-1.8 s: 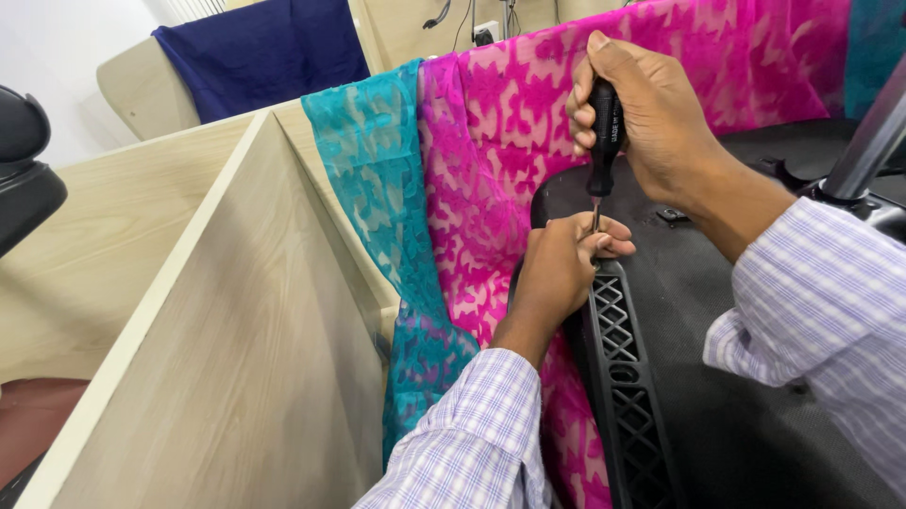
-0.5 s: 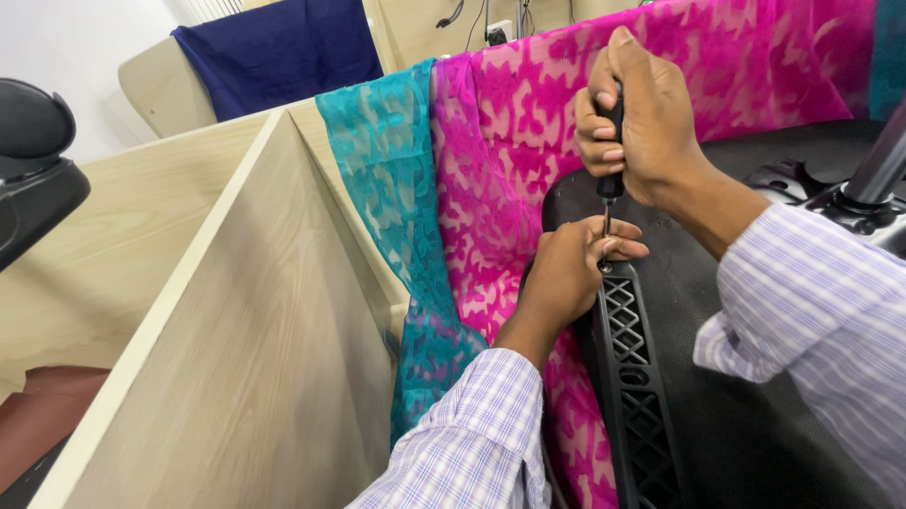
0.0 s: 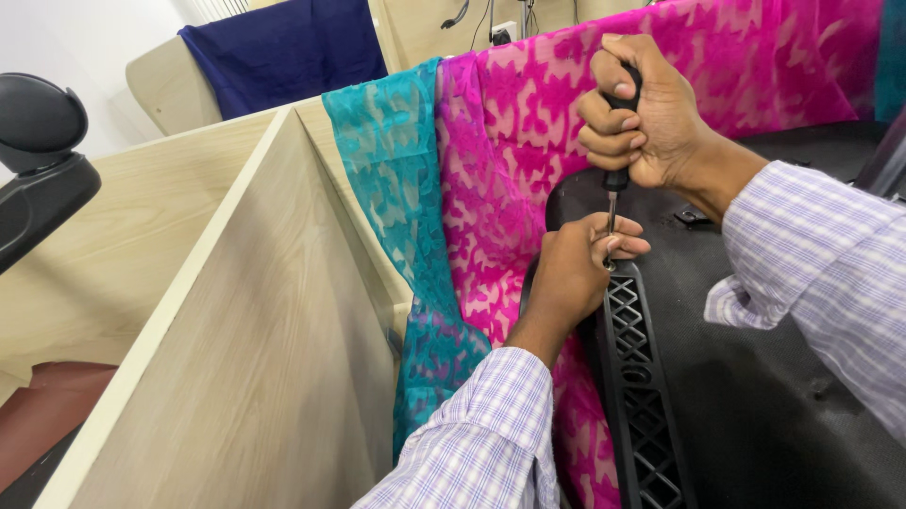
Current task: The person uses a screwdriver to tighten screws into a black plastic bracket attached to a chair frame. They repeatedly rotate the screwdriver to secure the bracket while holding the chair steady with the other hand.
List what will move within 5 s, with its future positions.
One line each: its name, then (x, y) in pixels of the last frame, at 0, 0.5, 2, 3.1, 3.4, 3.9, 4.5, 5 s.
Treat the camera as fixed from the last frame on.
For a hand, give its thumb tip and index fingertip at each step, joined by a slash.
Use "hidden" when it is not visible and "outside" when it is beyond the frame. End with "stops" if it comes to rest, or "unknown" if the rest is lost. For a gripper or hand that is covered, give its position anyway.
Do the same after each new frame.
black-handled screwdriver: (616, 158) (604, 168) (598, 174) (611, 172) (616, 171) (613, 167) (596, 174) (580, 171)
left hand: (617, 236)/(635, 232) (606, 237)/(627, 236) (612, 243)/(634, 235) (603, 235)/(624, 231) (601, 233)/(624, 233) (602, 238)/(624, 232) (597, 248)/(620, 244) (596, 250)/(616, 239)
right hand: (611, 33)/(631, 91) (595, 53)/(610, 117) (577, 67)/(586, 114) (604, 78)/(585, 102) (653, 63)/(614, 112) (624, 56)/(598, 104) (596, 72)/(574, 106) (557, 75)/(555, 120)

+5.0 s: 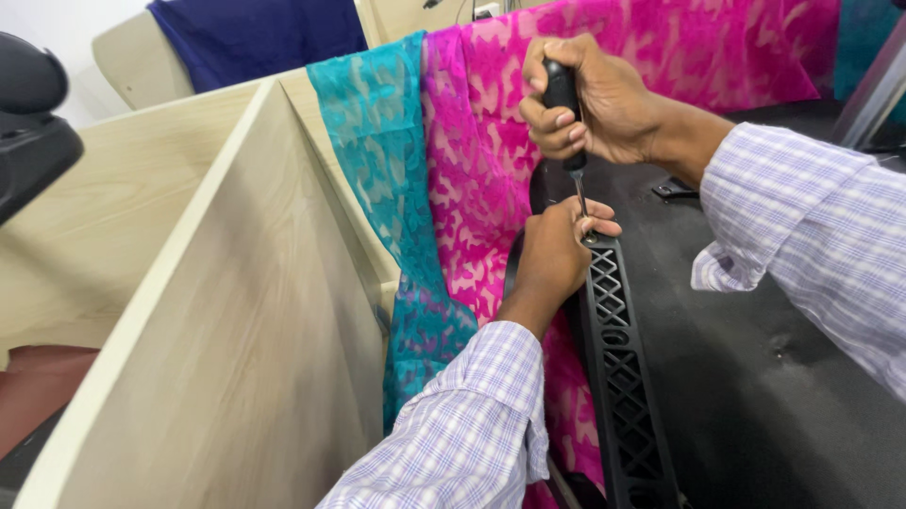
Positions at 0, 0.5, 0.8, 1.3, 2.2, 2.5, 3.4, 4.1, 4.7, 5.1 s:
black-handled screwdriver: (571, 141) (595, 135) (569, 150) (572, 145) (590, 139) (586, 139) (593, 141) (594, 139) (599, 142) (586, 138)
left hand: (585, 224)/(605, 213) (601, 212)/(614, 213) (593, 208)/(610, 211) (595, 215)/(612, 217) (591, 200)/(592, 205) (586, 202)/(598, 209) (588, 202)/(601, 204) (593, 201)/(608, 207) stops
right hand: (549, 43)/(546, 90) (597, 36)/(572, 70) (544, 66)/(541, 109) (556, 59)/(539, 105) (608, 37)/(580, 81) (588, 46)/(568, 71) (597, 47)/(578, 70) (593, 40)/(592, 90) (607, 31)/(594, 75) (582, 26)/(581, 73)

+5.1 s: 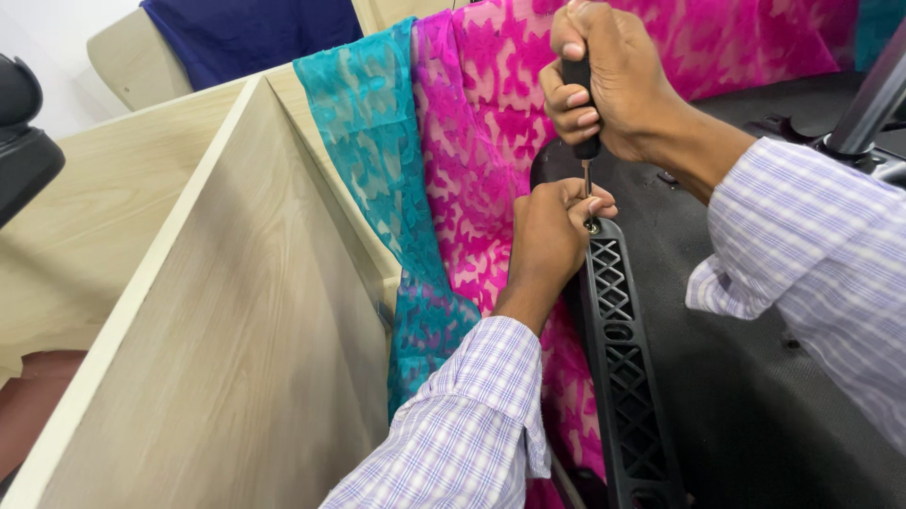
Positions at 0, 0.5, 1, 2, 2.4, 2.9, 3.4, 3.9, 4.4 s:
black-handled screwdriver: (583, 127) (593, 125) (601, 114) (606, 114) (617, 116) (607, 109) (604, 114) (602, 112) (611, 110)
left hand: (598, 193)/(606, 199) (593, 195)/(608, 197) (593, 191)/(611, 193) (598, 189)/(615, 191) (598, 193)/(617, 191) (594, 196)/(615, 189) (597, 195)/(617, 194) (600, 193)/(617, 189) (603, 189)/(618, 183)
right hand: (578, 5)/(577, 57) (593, 31)/(570, 52) (603, 18)/(594, 51) (615, 11)/(589, 31) (621, 12)/(616, 46) (600, 10)/(607, 53) outside/(608, 51) outside/(611, 46) outside/(639, 40)

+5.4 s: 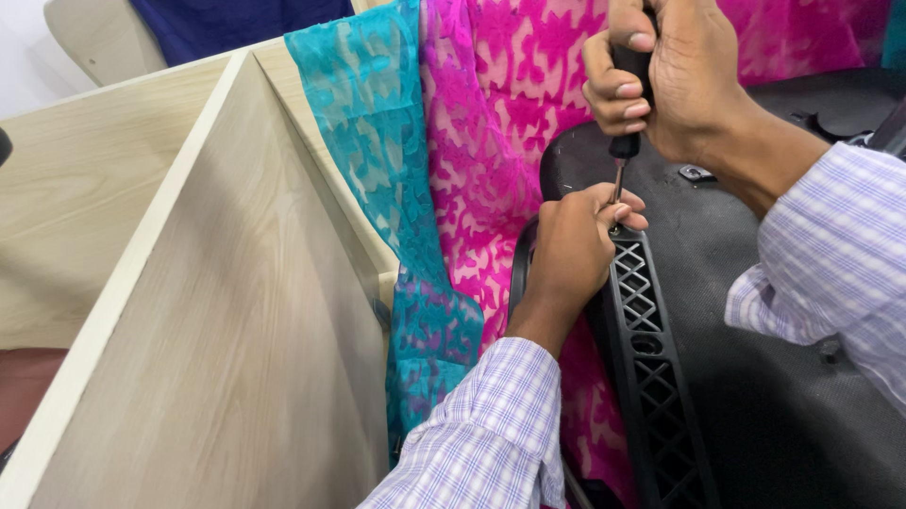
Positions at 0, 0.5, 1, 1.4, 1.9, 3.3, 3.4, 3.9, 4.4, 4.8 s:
black-handled screwdriver: (626, 120) (612, 122) (610, 121) (623, 124) (672, 127) (644, 136) (640, 131) (627, 123) stops
black plastic lattice bracket: (647, 345) (647, 345) (647, 345) (647, 345) (621, 336) (637, 332) (635, 333) (665, 354) stops
small metal screw: (614, 230) (610, 229) (609, 227) (614, 227) (591, 229) hidden hidden hidden (613, 229) (611, 231)
left hand: (622, 198)/(636, 201) (610, 205)/(625, 196) (612, 202)/(627, 203) (617, 202)/(635, 204) (614, 253)/(527, 203) (620, 231)/(548, 196) (608, 213)/(597, 184) (609, 201)/(617, 187) (616, 199)/(625, 191) (603, 196)/(615, 183)
right hand: outside/(650, 56) (617, 9)/(588, 43) outside/(592, 54) outside/(650, 59) (684, 70)/(704, 44) (661, 63)/(668, 62) (649, 74)/(662, 54) (638, 3)/(629, 34) outside/(630, 32) outside/(626, 30)

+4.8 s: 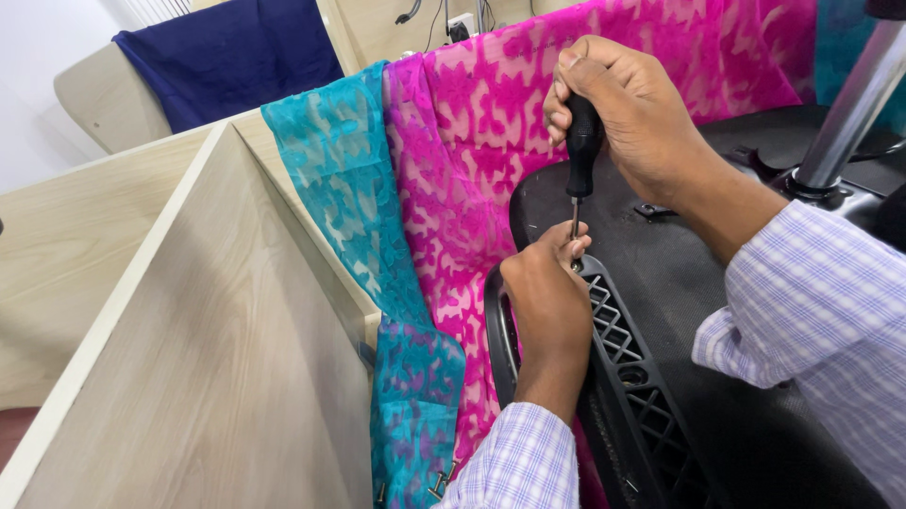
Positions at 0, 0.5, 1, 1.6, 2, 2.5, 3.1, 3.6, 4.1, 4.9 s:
black-handled screwdriver: (580, 167) (581, 171) (573, 172) (574, 170) (579, 173) (576, 179) (555, 164) (565, 177) stops
left hand: (567, 232)/(578, 220) (582, 239)/(581, 229) (574, 247)/(590, 236) (580, 244)/(589, 235) (577, 246)/(594, 239) (575, 248)/(592, 241) (582, 238)/(576, 222) (577, 241)/(591, 238) stops
right hand: (569, 62)/(567, 91) (588, 52)/(569, 102) (551, 67)/(542, 113) (560, 58)/(560, 105) (562, 78)/(558, 111) (570, 63)/(565, 113) (527, 63)/(525, 112) (545, 64)/(552, 120) (525, 64)/(562, 114) (540, 59)/(540, 115)

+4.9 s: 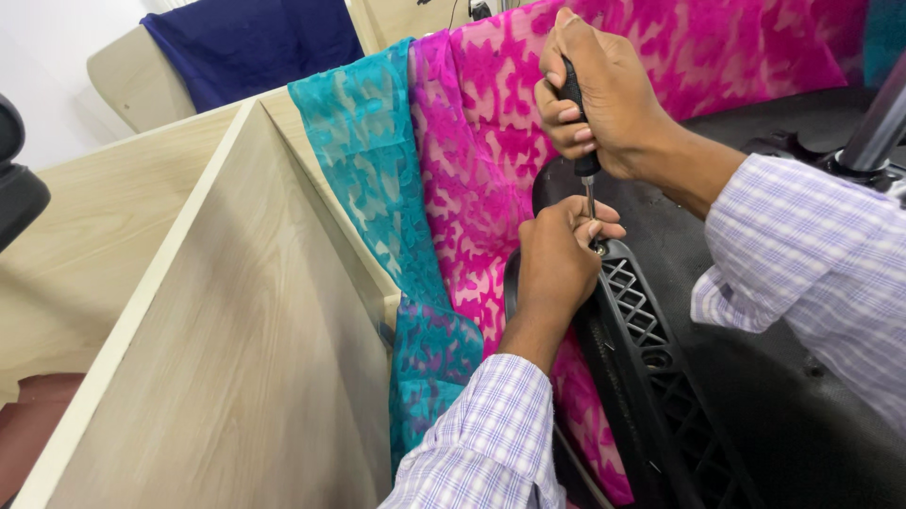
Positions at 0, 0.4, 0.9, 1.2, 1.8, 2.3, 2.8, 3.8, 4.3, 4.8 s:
black-handled screwdriver: (583, 146) (589, 143) (594, 133) (601, 136) (612, 138) (586, 141) (612, 134) (609, 132) (589, 135) (582, 141)
left hand: (595, 218)/(610, 213) (599, 216)/(617, 213) (590, 216)/(603, 205) (596, 214)/(607, 204) (597, 217)/(607, 207) (595, 208)/(610, 208) (604, 204)/(618, 211) (601, 211)/(617, 214) (604, 207)/(620, 210) (605, 200)/(608, 194)
right hand: (565, 20)/(562, 80) (554, 23)/(579, 84) (568, 16)/(576, 71) (577, 23)/(609, 73) (596, 25)/(646, 70) (562, 43)/(550, 83) (626, 12)/(620, 71) (616, 20)/(599, 62) (571, 21)/(563, 66) (568, 28)/(554, 80)

